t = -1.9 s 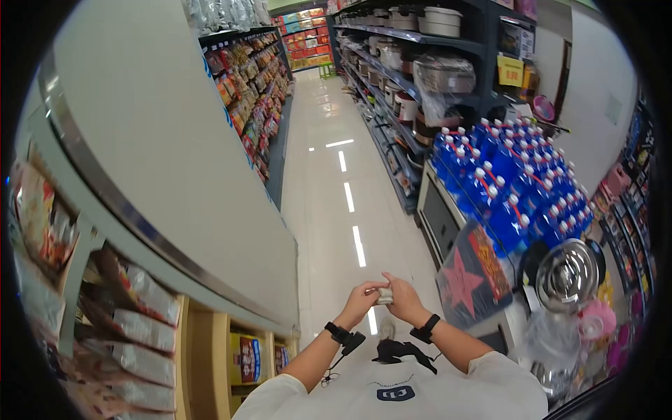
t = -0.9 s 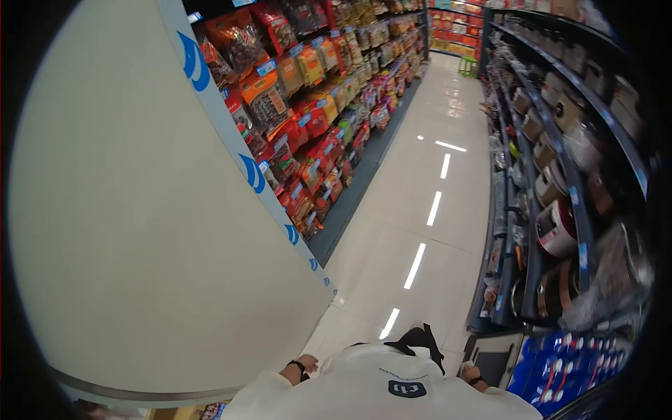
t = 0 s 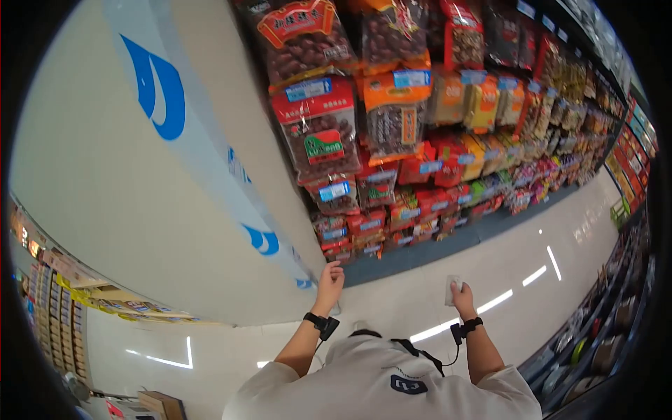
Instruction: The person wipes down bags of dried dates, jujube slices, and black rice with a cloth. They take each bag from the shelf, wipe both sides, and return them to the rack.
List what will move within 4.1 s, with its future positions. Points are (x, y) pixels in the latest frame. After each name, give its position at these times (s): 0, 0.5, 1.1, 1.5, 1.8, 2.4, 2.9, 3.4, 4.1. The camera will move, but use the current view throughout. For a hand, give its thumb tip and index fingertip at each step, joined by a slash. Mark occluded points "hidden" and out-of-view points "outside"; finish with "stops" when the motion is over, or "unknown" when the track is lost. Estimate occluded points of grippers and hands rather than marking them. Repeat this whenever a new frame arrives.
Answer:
white cloth: (453, 290) (413, 122) (330, 40) (380, 78) (402, 153) (366, 194) (376, 182) (416, 188) (430, 212)
red-labeled bag of dried dates: (301, 35) (301, 35) outside (386, 24) (381, 122) (379, 194) (386, 228) (407, 202) (390, 202)
left hand: (341, 275)/(338, 264) (311, 131)/(293, 120) (290, 24)/(266, 34) (331, 71)/(297, 69) (364, 162)/(327, 151) (388, 222)/(354, 215) (386, 257)/(348, 240) (401, 226)/(366, 215) (381, 223)/(351, 219)
right hand: (458, 287)/(461, 290) (413, 118)/(408, 107) (331, 31)/(324, 29) (379, 66)/(364, 69) (399, 144)/(386, 145) (378, 193)/(360, 187) (390, 184)/(372, 168) (424, 184)/(411, 174) (437, 203)/(423, 203)

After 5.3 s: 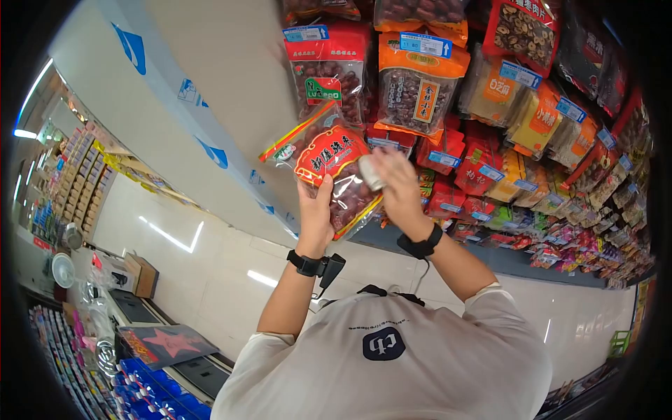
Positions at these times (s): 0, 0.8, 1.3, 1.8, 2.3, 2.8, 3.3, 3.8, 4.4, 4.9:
white cloth: (371, 172) (373, 195) (367, 176) (355, 213) (357, 179) (366, 122) (316, 188) (322, 186) (401, 175) (412, 133)
red-labeled bag of dried dates: (328, 165) (322, 167) (329, 169) (329, 167) (334, 175) (344, 183) (346, 169) (347, 170) (327, 152) (379, 152)
left hand: (329, 174)/(314, 160) (310, 174)/(304, 161) (328, 185)/(315, 169) (329, 185)/(316, 167) (339, 196)/(322, 172) (342, 206)/(326, 180) (341, 216)/(332, 191) (350, 205)/(335, 178) (320, 176)/(321, 162) (356, 207)/(337, 170)
right hand: (384, 177)/(370, 160) (387, 194)/(363, 193) (388, 182)/(362, 159) (369, 218)/(342, 218) (377, 174)/(347, 174) (378, 135)/(360, 113) (339, 185)/(309, 184) (341, 182)/(315, 177) (408, 165)/(403, 157) (404, 158)/(411, 118)

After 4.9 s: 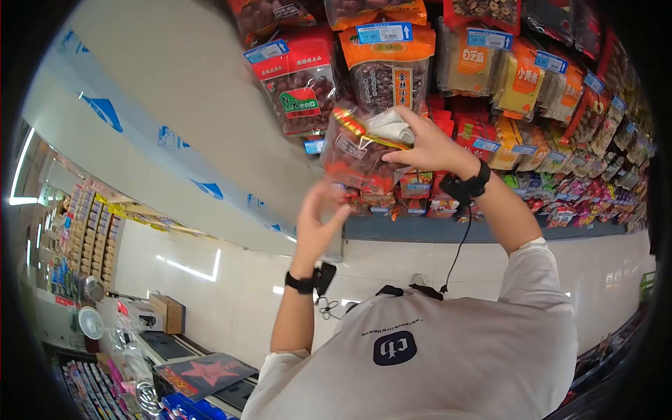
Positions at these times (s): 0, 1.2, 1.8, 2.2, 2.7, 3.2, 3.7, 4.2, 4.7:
white cloth: (390, 126) (360, 154) (359, 161) (351, 143) (355, 135) (352, 141) (354, 145) (370, 168) (342, 171)
red-labeled bag of dried dates: (360, 153) (335, 187) (337, 189) (343, 189) (350, 196) (355, 201) (351, 202) (344, 201) (350, 203)
left hand: (351, 212)/(326, 179) (338, 198)/(327, 180) (335, 205)/(324, 188) (338, 207)/(326, 189) (349, 211)/(339, 191) (354, 216)/(346, 198) (353, 218)/(342, 197) (339, 214)/(329, 197) (354, 207)/(348, 193)
right hand: (386, 154)/(385, 112) (375, 163)/(360, 143) (371, 170)/(349, 147) (370, 149)/(349, 126) (368, 145)/(354, 123) (364, 146)/(352, 133) (364, 155)/(356, 140) (371, 176)/(364, 164) (363, 171)/(341, 156)

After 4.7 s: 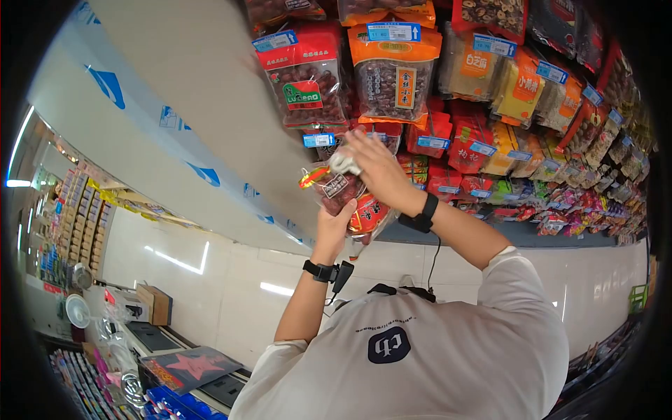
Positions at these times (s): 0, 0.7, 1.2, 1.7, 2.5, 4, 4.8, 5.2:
white cloth: (343, 163) (394, 178) (376, 199) (350, 187) (356, 191) (356, 154) (338, 142) (349, 138)
red-labeled bag of dried dates: (349, 196) (346, 187) (331, 172) (319, 171) (327, 172) (335, 181) (340, 180) (347, 187)
left hand: (353, 200)/(347, 186) (338, 204)/(355, 181) (316, 186)/(328, 176) (333, 191)/(310, 173) (329, 189)/(318, 173) (338, 195)/(327, 179) (347, 195)/(332, 176) (351, 205)/(337, 187)
right hand: (364, 164)/(343, 147) (373, 159)/(369, 155) (375, 169)/(367, 158) (353, 189)/(349, 158) (368, 203)/(346, 192) (357, 168)/(342, 154) (341, 161)/(323, 145) (348, 157)/(336, 140)

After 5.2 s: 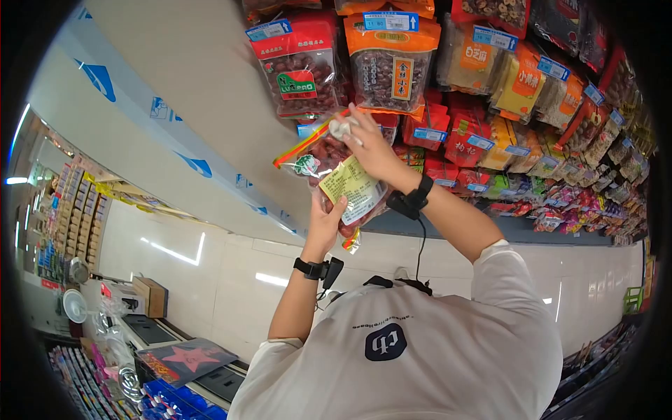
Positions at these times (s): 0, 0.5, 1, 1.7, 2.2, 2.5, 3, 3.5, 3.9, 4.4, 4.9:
white cloth: (342, 128) (325, 150) (346, 122) (325, 178) (289, 164) (290, 159) (312, 182) (379, 164) (382, 179) (383, 135) (377, 118)
red-labeled bag of dried dates: (340, 178) (329, 178) (343, 173) (356, 163) (338, 159) (329, 173) (329, 168) (313, 167) (327, 149) (353, 168) (356, 180)
left hand: (344, 197)/(330, 179) (340, 196)/(332, 180) (345, 195)/(341, 183) (358, 197)/(351, 188) (336, 194)/(327, 178) (333, 197)/(327, 185) (333, 197)/(325, 181) (312, 185)/(306, 175) (330, 177)/(331, 165) (350, 206)/(328, 168) (355, 202)/(334, 171)
right hand: (342, 148)/(329, 130) (331, 165)/(311, 149) (354, 129)/(335, 117) (345, 185)/(320, 183) (306, 176)/(282, 171) (307, 170)/(284, 162) (330, 185)/(307, 180) (380, 161)/(372, 152) (375, 153)/(366, 149) (370, 168)/(370, 131) (369, 138)/(370, 109)

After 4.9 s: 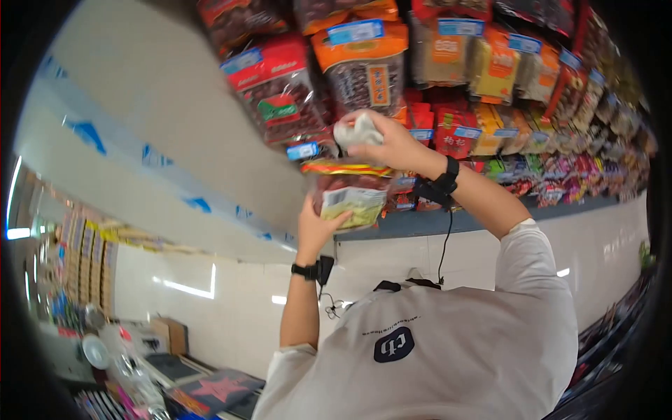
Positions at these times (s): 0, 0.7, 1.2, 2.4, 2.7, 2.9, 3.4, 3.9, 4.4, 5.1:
white cloth: (358, 131) (337, 187) (334, 180) (383, 139) (407, 177) (395, 143) (393, 151) (406, 128) (386, 104) outside
red-labeled bag of dried dates: (350, 193) (322, 185) (328, 188) (352, 174) (367, 172) (372, 177) (350, 160) (344, 157) (325, 144) (250, 47)
left hand: (352, 215)/(327, 189) (336, 207)/(330, 196) (349, 209)/(344, 199) (364, 197)/(353, 193) (353, 184)/(346, 170) (349, 180)/(357, 169) (332, 160)/(321, 146) (329, 164)/(316, 149) (291, 140)/(283, 131) (211, 35)/(214, 33)
right hand: (353, 152)/(350, 123) (349, 197)/(330, 183) (348, 187)/(325, 177) (395, 146)/(380, 133) (403, 142)/(386, 158) (394, 139)/(377, 156) (377, 172)/(380, 147) (384, 134)/(387, 121) (361, 110)/(374, 107) (271, 17)/outside

